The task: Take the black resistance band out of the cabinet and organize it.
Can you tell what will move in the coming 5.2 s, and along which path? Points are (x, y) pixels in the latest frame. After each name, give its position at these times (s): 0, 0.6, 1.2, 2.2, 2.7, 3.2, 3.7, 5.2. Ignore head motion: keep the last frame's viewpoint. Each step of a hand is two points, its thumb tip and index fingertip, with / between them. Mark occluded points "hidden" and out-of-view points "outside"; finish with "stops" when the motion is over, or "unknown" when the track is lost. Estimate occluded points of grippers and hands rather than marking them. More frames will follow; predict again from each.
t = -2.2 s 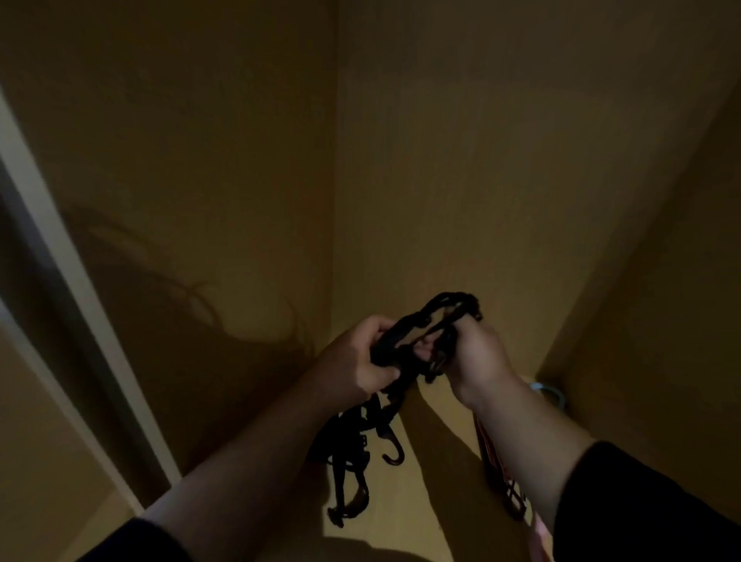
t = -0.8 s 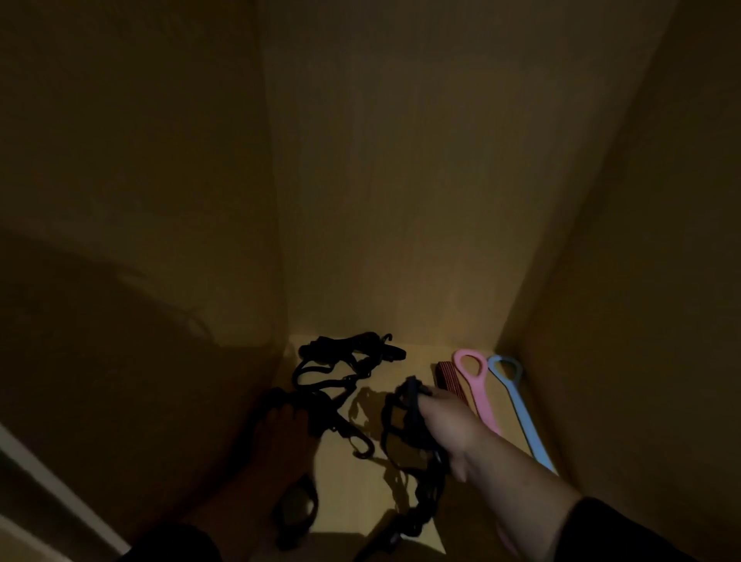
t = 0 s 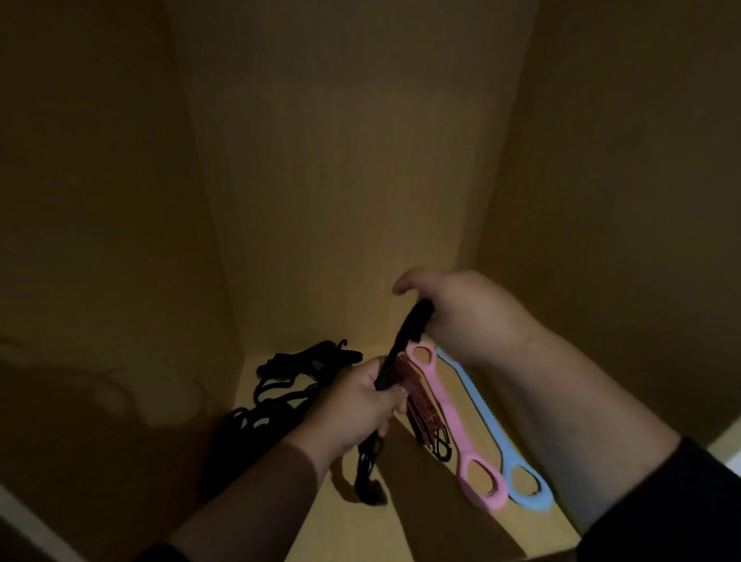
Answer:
black elastic strap with hooks: (386, 382) (416, 408) (382, 440) (379, 429) (376, 399) (379, 399) (380, 391) (380, 391)
black elastic strap with hooks: (307, 365) (307, 365) (307, 365) (307, 365) (307, 365) (307, 365) (311, 350) (418, 371)
left hand: (406, 389)/(411, 378) (427, 352)/(434, 363) (377, 342)/(372, 373) (381, 346)/(370, 361) (303, 387)/(298, 389) (267, 430)/(257, 423) (289, 338)/(294, 318) (357, 325)/(360, 341)
right hand: (429, 313)/(389, 284) (418, 446)/(399, 426) (375, 471)/(377, 458) (382, 433)/(396, 391) (372, 431)/(373, 400) (371, 467)/(372, 422) (359, 448)/(362, 410) (386, 308)/(396, 330)

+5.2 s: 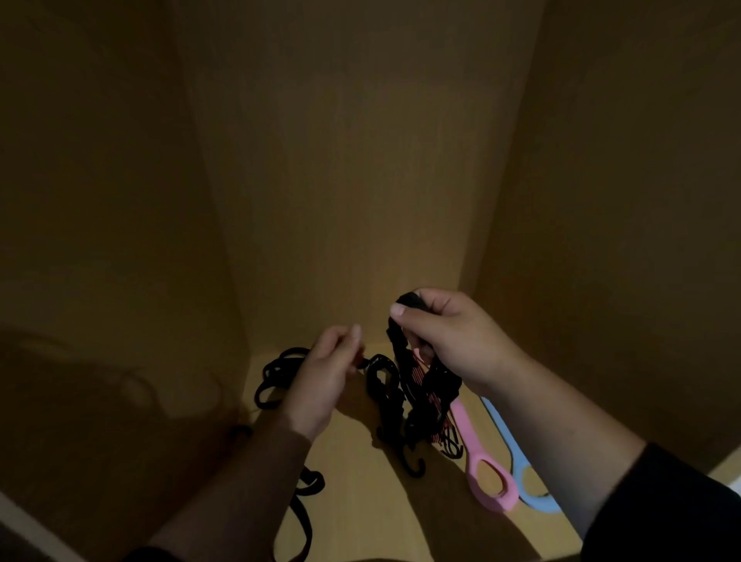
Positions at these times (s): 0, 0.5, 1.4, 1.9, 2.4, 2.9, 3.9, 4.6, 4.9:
black elastic strap with hooks: (425, 371) (425, 358) (369, 390) (388, 397) (380, 405) (385, 417) stops
black elastic strap with hooks: (281, 374) (281, 374) (281, 374) (281, 374) (281, 374) (313, 361) (307, 372) (292, 395) (333, 341)
left hand: (362, 325)/(365, 341) (469, 406)/(472, 387) (372, 340)/(369, 337) (395, 408)/(393, 400) (340, 369)/(331, 368) (307, 361)/(298, 353) (308, 297)/(311, 311) (295, 348)/(291, 332) (269, 388)/(269, 362)
right hand: (391, 308)/(402, 331) (399, 258)/(406, 280) (390, 377)/(370, 405) (397, 310)/(410, 334) (380, 336)/(379, 338) (394, 318)/(400, 333) (323, 354)/(325, 326) (295, 357)/(302, 379) (360, 280)/(343, 290)

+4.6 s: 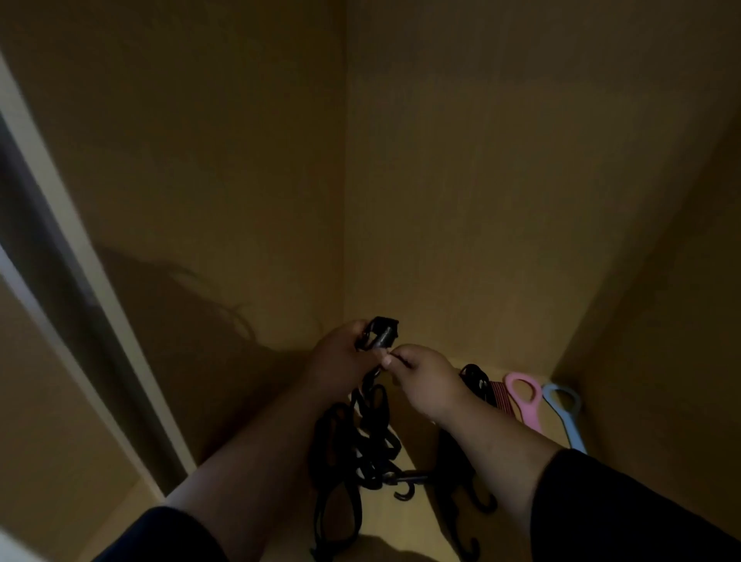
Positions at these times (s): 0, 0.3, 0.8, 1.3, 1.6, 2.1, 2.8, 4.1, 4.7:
black elastic strap with hooks: (373, 388) (422, 349) (492, 326) (508, 363) (532, 389) (557, 409) (466, 423) (463, 417) (450, 424)
black elastic strap with hooks: hidden hidden (381, 464) (381, 464) (381, 464) (381, 464) (381, 464) (381, 464) (350, 427)
left hand: (386, 345)/(386, 329) (354, 374)/(359, 350) (342, 439)/(336, 414) (513, 420)/(514, 343) (548, 406)/(552, 404) (574, 319)/(599, 353) (454, 340)/(459, 338) (438, 433)/(427, 416) (398, 443)/(383, 453)
right hand: (384, 354)/(385, 376) (465, 296)/(445, 302) (556, 226)/(530, 225) (531, 270)/(509, 298) (600, 307)/(585, 331) (550, 422)/(523, 416) (460, 476)/(452, 466) (451, 456)/(464, 440) (432, 494)/(442, 488)

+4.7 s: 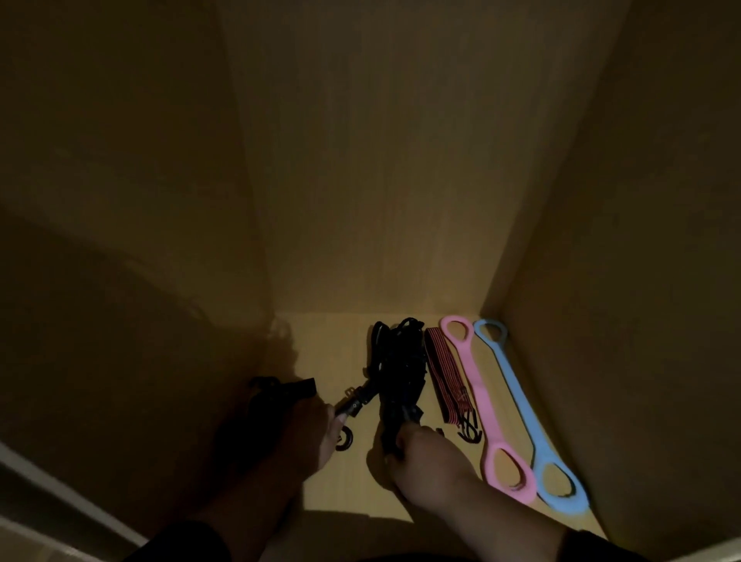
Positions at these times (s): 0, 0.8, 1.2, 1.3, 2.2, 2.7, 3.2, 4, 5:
black elastic strap with hooks: (289, 406) (277, 423) (312, 379) (307, 333) (323, 293) (351, 389) (395, 388) (454, 339) (415, 374)
left hand: (346, 407)/(333, 420) (329, 456)/(329, 442) (325, 361)/(334, 367) (328, 312)/(329, 327) (296, 354)/(283, 347) (359, 334)/(351, 273) (438, 400)/(446, 387) (452, 406)/(451, 402) (428, 409)/(402, 418)
right hand: (385, 450)/(394, 440) (398, 443)/(400, 420) (342, 431)/(350, 411) (316, 424)/(329, 382) (336, 270)/(332, 274) (354, 312)/(361, 324) (425, 250)/(406, 276) (432, 257)/(439, 255) (386, 317)/(403, 321)

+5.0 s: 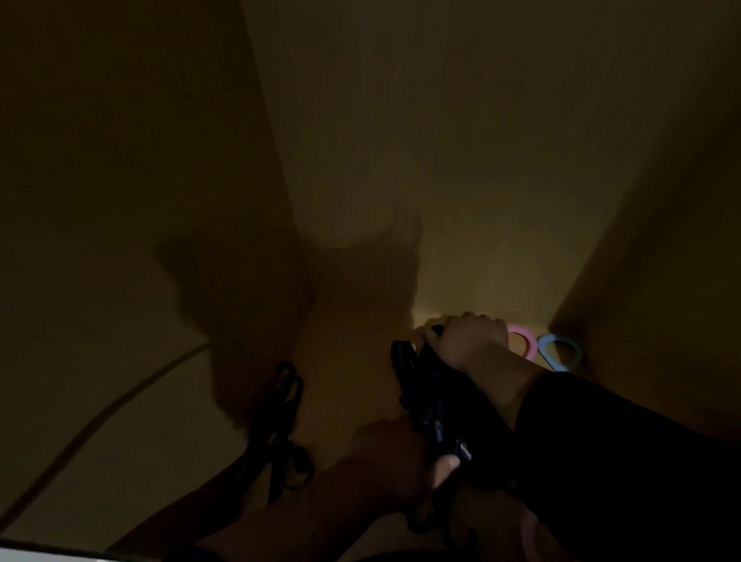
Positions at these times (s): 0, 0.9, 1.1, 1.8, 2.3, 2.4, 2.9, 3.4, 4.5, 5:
black elastic strap with hooks: (440, 411) (439, 416) (439, 416) (439, 416) (439, 416) (439, 416) (439, 416) (439, 416) hidden (434, 388)
black elastic strap with hooks: (276, 435) (294, 460) (327, 427) (405, 329) (484, 302) (489, 295) (545, 314) (499, 271) (467, 359) (447, 376)
left hand: (453, 452)/(424, 451) (325, 407)/(312, 392) (352, 377)/(346, 355) (327, 301)/(326, 277) (377, 373)/(372, 351) (409, 327)/(411, 313) (518, 322)/(511, 338) (486, 279)/(492, 257) (453, 311)/(446, 297) (416, 330)/(402, 318)
right hand: (423, 326)/(446, 329) (338, 428)/(350, 444) (327, 416)/(321, 419) (517, 236)/(486, 231) (604, 73)/(563, 115) (603, 44)/(556, 89) (622, 135)/(596, 145) (518, 311)/(505, 324) (433, 429)/(438, 411) (421, 435)/(459, 378)

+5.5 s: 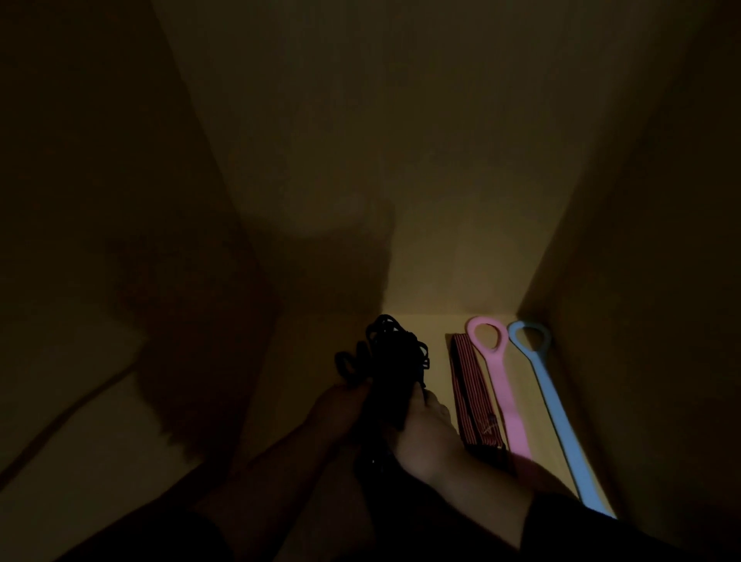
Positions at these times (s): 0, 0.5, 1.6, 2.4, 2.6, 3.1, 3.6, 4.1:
black elastic strap with hooks: (389, 388) (322, 387) (334, 404) hidden hidden hidden hidden hidden
black elastic strap with hooks: (389, 388) (322, 387) (334, 404) hidden hidden hidden hidden hidden
black elastic strap with hooks: (389, 388) (322, 387) (329, 402) hidden hidden hidden hidden hidden
black elastic strap with hooks: (389, 388) (323, 386) (334, 404) hidden hidden hidden hidden hidden
black elastic strap with hooks: (389, 388) (325, 386) (323, 360) stops
blue resistance bands with loop handles: (558, 417) (558, 417) (564, 441) (578, 345) (561, 350) (468, 302) (437, 411) (378, 426)
left hand: (367, 379)/(363, 390) (335, 374)/(329, 372) (478, 472)/(476, 473) (474, 372)/(473, 364) (540, 362)/(525, 307) (473, 331)/(473, 342) (478, 380)/(489, 405) (402, 362)/(412, 384)
right hand: (379, 418)/(415, 375) (318, 407)/(345, 374) (555, 504)/(577, 484) (588, 307)/(583, 316) (554, 285)/(560, 297) (515, 318)/(512, 315) (456, 365)/(434, 342) (442, 385)/(468, 380)

